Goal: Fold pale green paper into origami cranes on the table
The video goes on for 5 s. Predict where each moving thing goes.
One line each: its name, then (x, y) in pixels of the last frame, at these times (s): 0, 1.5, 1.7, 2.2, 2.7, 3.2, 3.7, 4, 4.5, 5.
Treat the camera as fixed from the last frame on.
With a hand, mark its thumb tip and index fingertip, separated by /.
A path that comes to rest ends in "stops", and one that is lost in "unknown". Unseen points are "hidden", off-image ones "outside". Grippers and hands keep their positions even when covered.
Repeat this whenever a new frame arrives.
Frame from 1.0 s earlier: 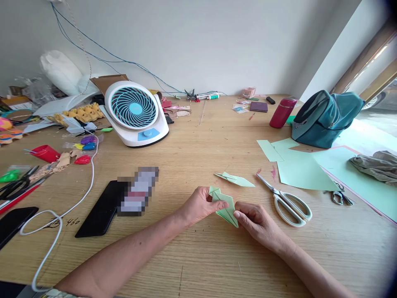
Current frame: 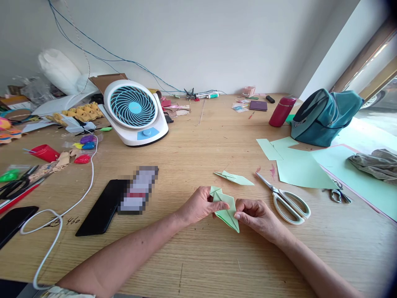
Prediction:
pale green folded paper crane: (226, 209) (225, 193) (226, 196) (230, 205) (220, 198) (223, 205) (224, 199) (227, 200) (230, 202) (225, 212)
left hand: (234, 211)/(220, 208) (233, 205)/(225, 199) (228, 206)/(223, 200) (226, 214)/(230, 193) (216, 189)/(223, 187) (222, 190)/(225, 191) (225, 204)/(227, 190) (222, 202)/(228, 192) (224, 209)/(235, 195) (227, 193)/(233, 191)
right hand: (232, 216)/(241, 222) (232, 208)/(240, 218) (229, 215)/(237, 222) (237, 203)/(235, 190) (231, 195)/(224, 189) (232, 202)/(226, 198) (233, 197)/(229, 195) (233, 194)/(235, 199) (232, 192)/(237, 198) (232, 198)/(230, 200)

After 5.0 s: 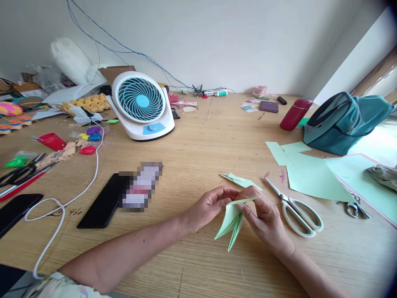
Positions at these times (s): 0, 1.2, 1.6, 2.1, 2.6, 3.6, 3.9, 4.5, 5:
pale green folded paper crane: (232, 219) (227, 223) (227, 221) (226, 223) (224, 227) (224, 227) (223, 226) stops
left hand: (235, 198)/(241, 196) (242, 215)/(249, 213) (241, 212)/(248, 215) (240, 211)/(243, 218) (240, 213)/(243, 217) (238, 209)/(251, 210) (238, 209)/(245, 218) (239, 211)/(245, 215) (238, 207)/(242, 215)
right hand: (239, 203)/(238, 206) (241, 207)/(236, 210) (244, 206)/(242, 210) (244, 211)/(243, 208) (240, 206)/(238, 206) (243, 208)/(231, 206) (242, 207)/(239, 206) (244, 207)/(242, 214) (244, 207)/(240, 212)

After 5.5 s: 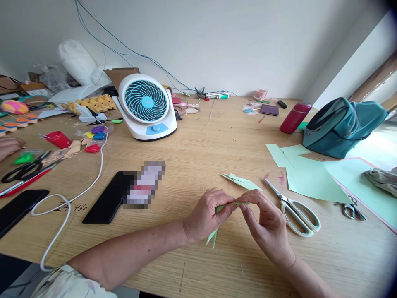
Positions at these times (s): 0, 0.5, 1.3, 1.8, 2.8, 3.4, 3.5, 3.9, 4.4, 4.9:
pale green folded paper crane: (216, 228) (214, 232) (215, 232) (228, 215) (224, 224) (226, 227) (226, 227) (225, 224) (226, 232) (229, 213)
left hand: (239, 206)/(242, 208) (238, 206)/(241, 210) (236, 207)/(241, 211) (232, 199)/(245, 200) (229, 211)/(233, 213) (222, 218)/(231, 212) (222, 217)/(229, 212) (217, 210)/(224, 214) (226, 214)/(223, 213) (232, 199)/(232, 200)
right hand: (241, 204)/(237, 205) (242, 206)/(238, 207) (237, 207)/(238, 211) (250, 205)/(248, 207) (233, 219)/(225, 219) (231, 222)/(225, 225) (231, 223)/(225, 227) (231, 228)/(224, 234) (234, 225)/(223, 226) (242, 204)/(241, 207)

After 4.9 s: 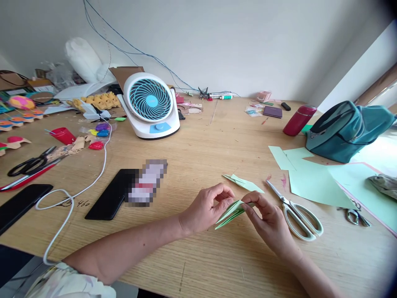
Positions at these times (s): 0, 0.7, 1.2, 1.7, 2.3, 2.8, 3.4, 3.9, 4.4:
pale green folded paper crane: (231, 214) (235, 207) (238, 213) (240, 215) (240, 208) (238, 211) (236, 213) (234, 214) (240, 209)
left hand: (235, 200)/(234, 201) (234, 202)/(240, 198) (234, 208)/(240, 207) (236, 209)/(244, 209) (234, 208)/(241, 200) (235, 207)/(238, 208) (234, 207)/(233, 211) (233, 207)/(231, 213) (228, 200)/(228, 203)
right hand: (244, 205)/(243, 208) (253, 208)/(251, 207) (250, 209)/(247, 208) (250, 205)/(249, 211) (250, 201)/(250, 207) (245, 207)/(242, 209) (241, 209)/(240, 212) (241, 210)/(240, 215) (250, 207)/(252, 213)

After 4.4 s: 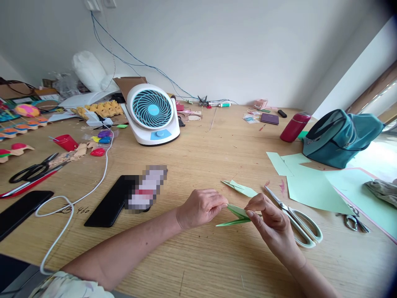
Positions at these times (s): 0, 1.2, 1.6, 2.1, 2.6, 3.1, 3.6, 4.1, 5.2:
pale green folded paper crane: (239, 215) (233, 211) (233, 215) (233, 219) (234, 221) (234, 222) (236, 222) (235, 217) (242, 193)
left hand: (227, 206)/(227, 209) (228, 199)/(231, 202) (231, 206)/(236, 207) (232, 210)/(236, 213) (231, 214)/(231, 218) (231, 214)/(230, 219) (234, 214)/(235, 217) (230, 210)/(228, 216) (229, 195)/(225, 203)
right hand: (249, 212)/(251, 219) (244, 212)/(246, 218) (241, 212)/(244, 219) (239, 215)/(241, 221) (238, 218)/(237, 222) (240, 218)/(238, 222) (242, 217)/(240, 220) (242, 213)/(240, 217) (250, 199)/(245, 198)

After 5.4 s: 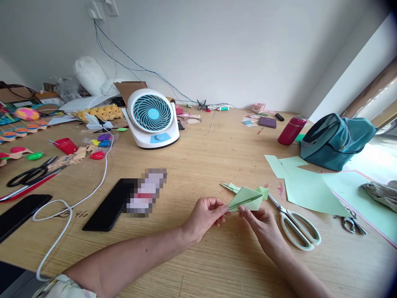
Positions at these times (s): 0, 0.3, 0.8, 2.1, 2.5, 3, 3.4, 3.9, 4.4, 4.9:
pale green folded paper crane: (246, 199) (248, 201) (234, 208) (222, 203) (224, 206) (225, 206) (228, 209) (228, 210) (225, 209) (226, 206)
left hand: (233, 206)/(229, 214) (239, 213)/(233, 219) (235, 207)/(230, 209) (224, 192)/(219, 200) (228, 197)/(222, 205) (232, 204)/(225, 208) (234, 208)/(225, 215) (232, 204)/(223, 215) (229, 199)/(220, 212) (233, 207)/(223, 214)
right hand: (239, 206)/(240, 218) (236, 213)/(234, 222) (227, 222)/(235, 235) (226, 235)/(232, 240) (224, 229)/(238, 237) (224, 225)/(237, 235) (226, 228)/(231, 236) (225, 227)/(234, 238) (224, 231)/(241, 240) (224, 229)/(240, 240)

